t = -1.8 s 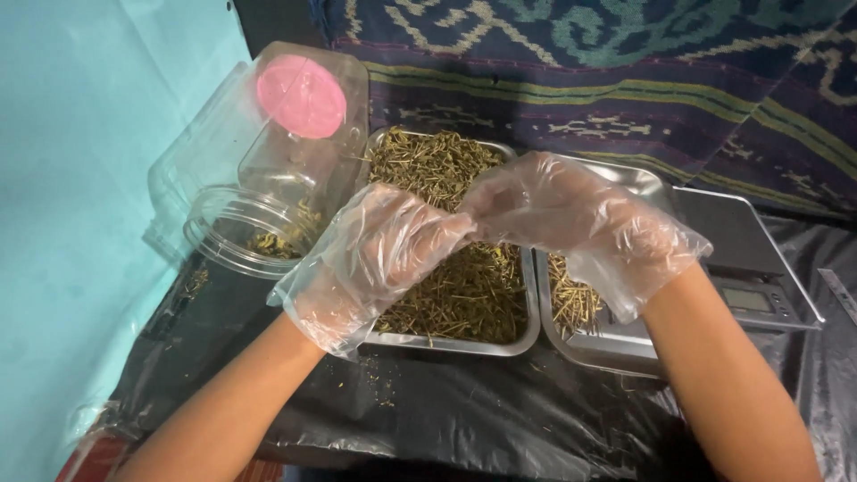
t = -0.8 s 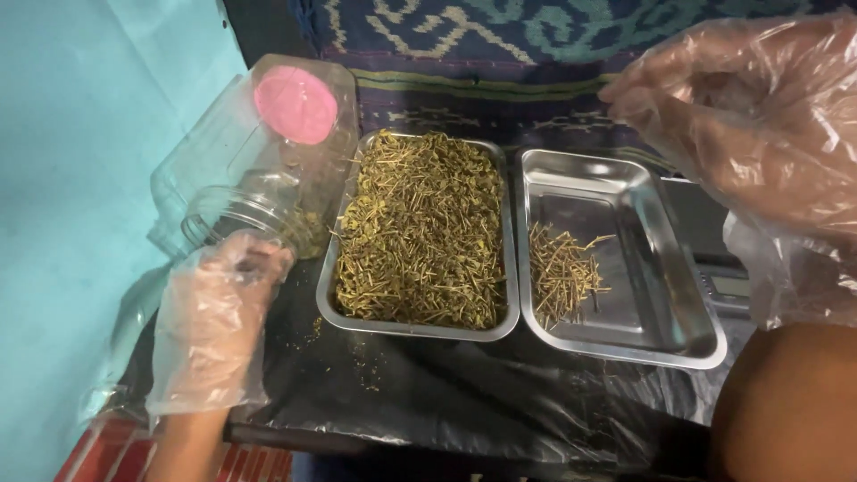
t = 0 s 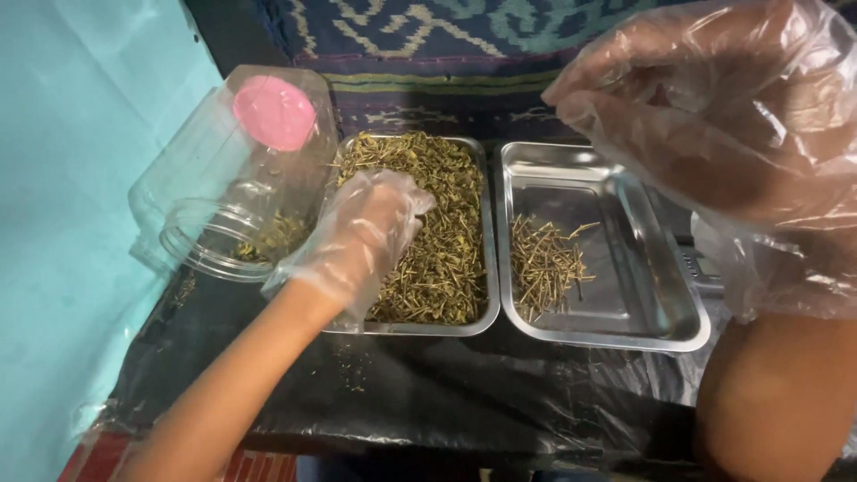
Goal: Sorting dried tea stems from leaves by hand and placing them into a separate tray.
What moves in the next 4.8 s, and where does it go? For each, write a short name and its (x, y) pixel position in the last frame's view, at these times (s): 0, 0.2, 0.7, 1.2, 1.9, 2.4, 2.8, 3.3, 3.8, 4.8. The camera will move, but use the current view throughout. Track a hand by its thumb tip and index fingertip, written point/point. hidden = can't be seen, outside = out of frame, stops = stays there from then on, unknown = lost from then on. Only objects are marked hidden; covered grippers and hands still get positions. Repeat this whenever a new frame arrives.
left hand: (354, 181)/(385, 173) (360, 182)/(370, 188) (375, 188)/(385, 179) (394, 250)/(396, 279) (241, 268)/(233, 255) (267, 291)/(265, 287) (412, 213)/(427, 191) (433, 219)/(422, 211) (427, 230)/(417, 243) (419, 213)/(413, 219)
right hand: (563, 89)/(557, 102) (560, 95)/(553, 106) (557, 101)/(545, 107) (558, 102)/(552, 106) (561, 112)/(564, 111) (563, 127)/(560, 113) (561, 119)/(559, 116) (567, 118)/(567, 108) (508, 148)/(501, 153) (469, 210)/(473, 208)

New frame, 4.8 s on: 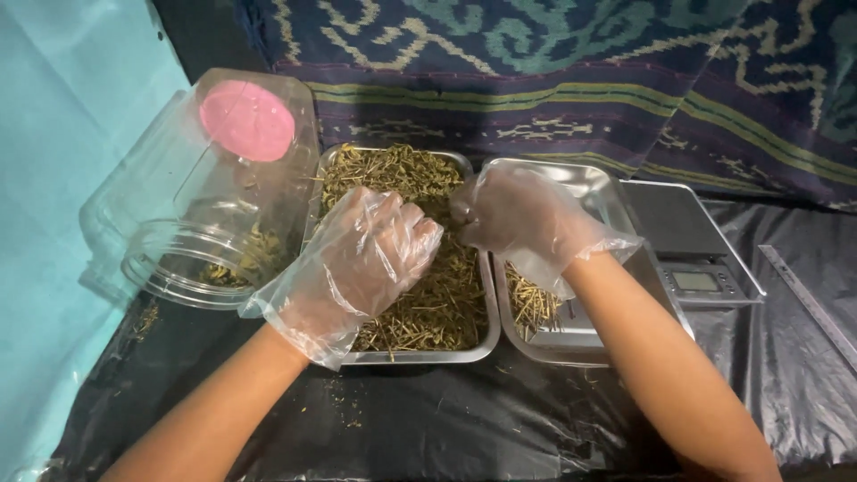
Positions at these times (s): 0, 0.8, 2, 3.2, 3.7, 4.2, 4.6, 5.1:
dried tea sprig: hidden (438, 212) (438, 218) (435, 229) (392, 255) (218, 280) hidden hidden
left hand: (419, 234)/(413, 240) (377, 216)/(425, 210) (408, 261)/(413, 231) (409, 251)/(417, 230) (360, 277)/(393, 251) (195, 311)/(215, 280) (224, 309)/(237, 312) (384, 212)/(413, 218)
right hand: (466, 229)/(468, 226) (446, 223)/(440, 220) (456, 223)/(435, 228) (446, 226)/(428, 224) (612, 110)/(602, 116) (644, 101)/(635, 89) (603, 102)/(598, 128) (740, 111)/(723, 138)

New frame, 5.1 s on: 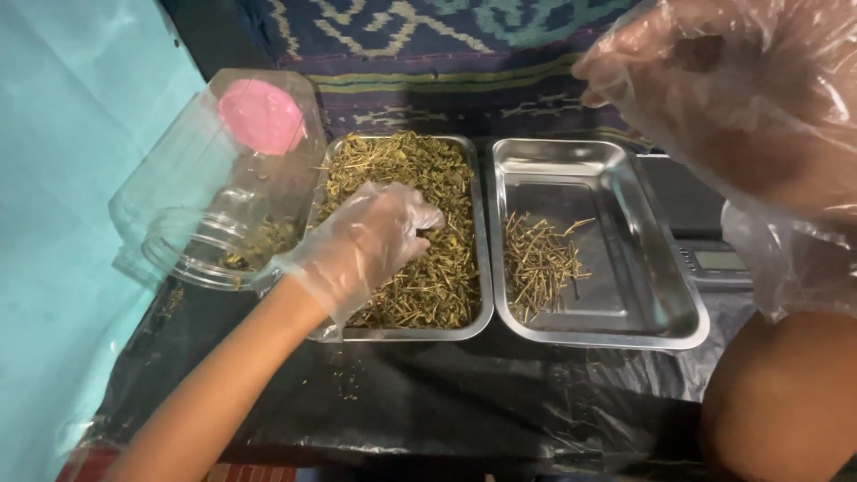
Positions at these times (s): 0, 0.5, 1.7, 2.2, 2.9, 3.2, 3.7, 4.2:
left hand: (382, 200)/(416, 206) (437, 221)/(431, 222) (250, 276)/(273, 286) (370, 191)/(394, 173) (349, 189)/(349, 201) (332, 177)/(337, 199) (358, 190)/(355, 203) (350, 185)/(355, 199)

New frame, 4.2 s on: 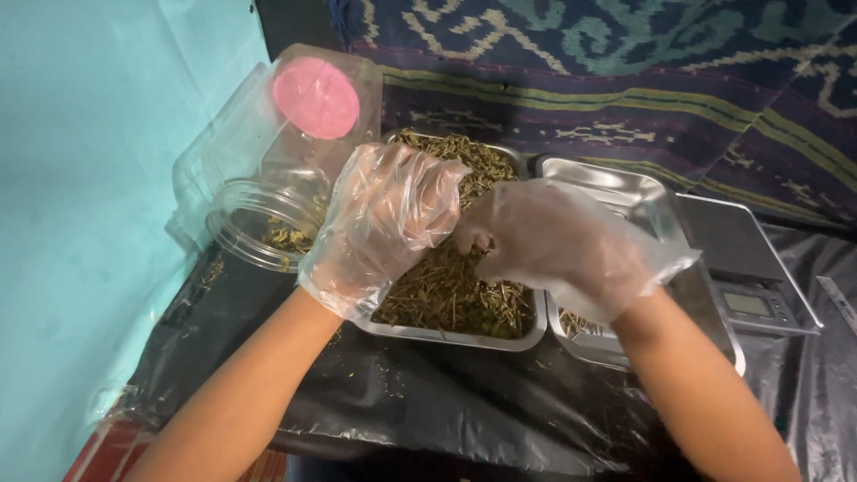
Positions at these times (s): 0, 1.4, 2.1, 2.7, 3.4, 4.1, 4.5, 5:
dried tea sprig: hidden (498, 207) (501, 205) (499, 205) (501, 204) (297, 247) hidden hidden
left hand: (440, 178)/(443, 193) (471, 199)/(473, 217) (472, 198)/(477, 213) (478, 200)/(482, 203) (495, 201)/(497, 187) (298, 261)/(280, 259) (264, 271)/(284, 260) (239, 372)/(311, 301)
right hand: (477, 265)/(461, 248) (507, 219)/(491, 200) (526, 210)/(525, 196) (518, 227)/(514, 209) (517, 226)/(514, 207) (525, 205)/(509, 200) (528, 200)/(518, 208) (532, 201)/(506, 197)

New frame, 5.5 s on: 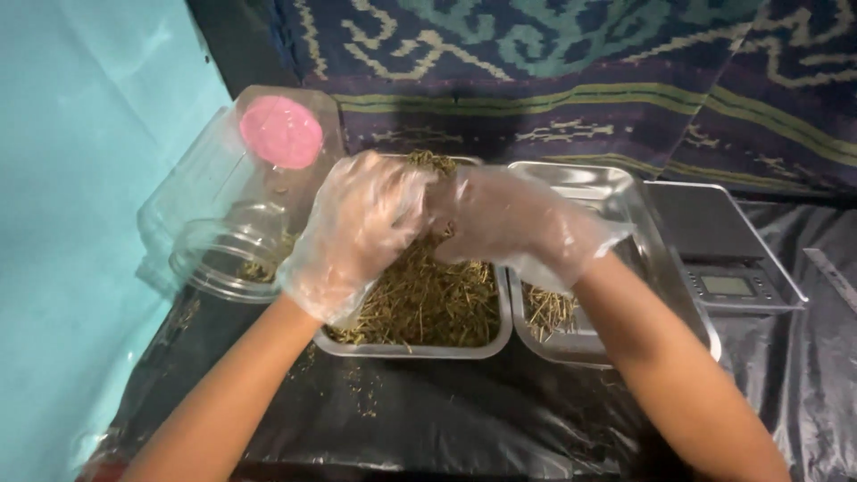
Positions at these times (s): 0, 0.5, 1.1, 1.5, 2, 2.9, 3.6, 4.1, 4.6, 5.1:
left hand: (414, 188)/(405, 213) (393, 201)/(407, 216) (415, 210)/(397, 226) (405, 223)/(395, 233) (401, 213)/(388, 228) (376, 203)/(372, 246) (364, 199)/(393, 202) (371, 213)/(391, 212) (372, 204)/(390, 216) (367, 206)/(385, 222)
right hand: (442, 249)/(420, 220) (470, 199)/(469, 203) (443, 245)/(450, 231) (448, 233)/(453, 225) (475, 212)/(459, 203) (524, 197)/(521, 202) (505, 225)/(522, 250) (436, 234)/(446, 248) (483, 211)/(471, 212) (568, 203)/(529, 209)

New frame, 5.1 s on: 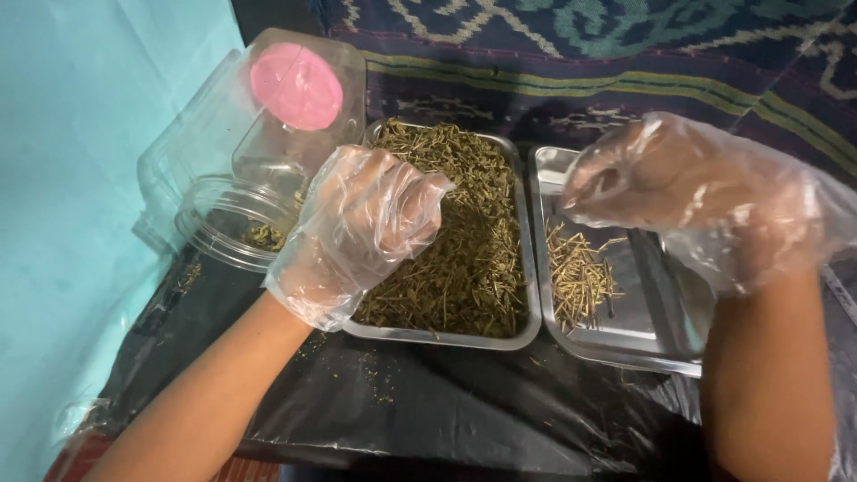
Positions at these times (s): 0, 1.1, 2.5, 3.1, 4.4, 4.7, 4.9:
thin dried tea sprig: hidden hidden (465, 203) (473, 207) (270, 267) hidden hidden
left hand: (413, 174)/(432, 195) (408, 176)/(435, 192) (443, 203)/(444, 197) (452, 240)/(446, 210) (295, 279)/(296, 279) (211, 282)/(279, 247) (359, 249)/(362, 263)
right hand: (636, 193)/(583, 196) (557, 206)/(569, 226) (474, 174)/(472, 180) (494, 194)/(482, 187) (696, 124)/(689, 119) (653, 153)/(640, 165) (552, 236)/(540, 245)

